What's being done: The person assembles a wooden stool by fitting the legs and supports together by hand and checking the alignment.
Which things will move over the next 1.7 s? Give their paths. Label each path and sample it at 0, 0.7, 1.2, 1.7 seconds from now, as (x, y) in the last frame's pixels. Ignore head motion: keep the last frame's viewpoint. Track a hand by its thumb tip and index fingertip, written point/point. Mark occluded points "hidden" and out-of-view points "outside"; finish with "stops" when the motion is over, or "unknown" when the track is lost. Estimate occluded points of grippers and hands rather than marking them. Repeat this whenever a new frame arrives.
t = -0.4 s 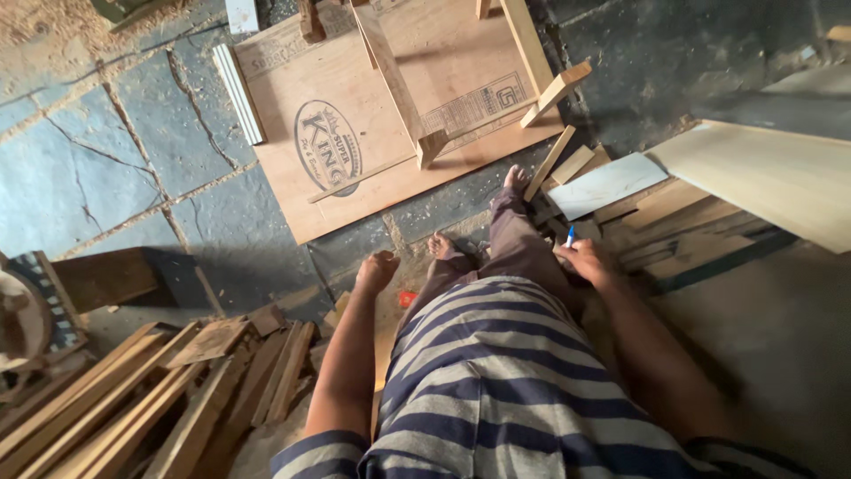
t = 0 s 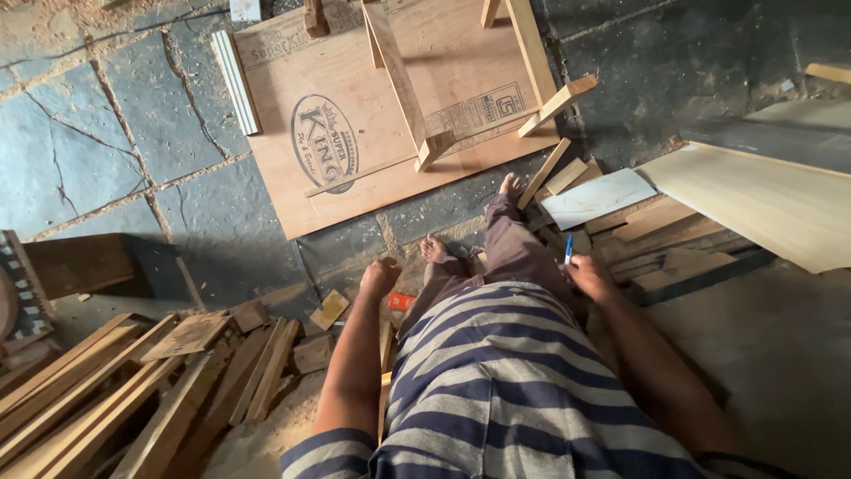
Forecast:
blue and white pen: (568, 251) (571, 245) (564, 230) (565, 217)
right hand: (555, 263)/(563, 264) (558, 257)/(565, 260) (554, 243)/(562, 247) (560, 236)/(564, 237)

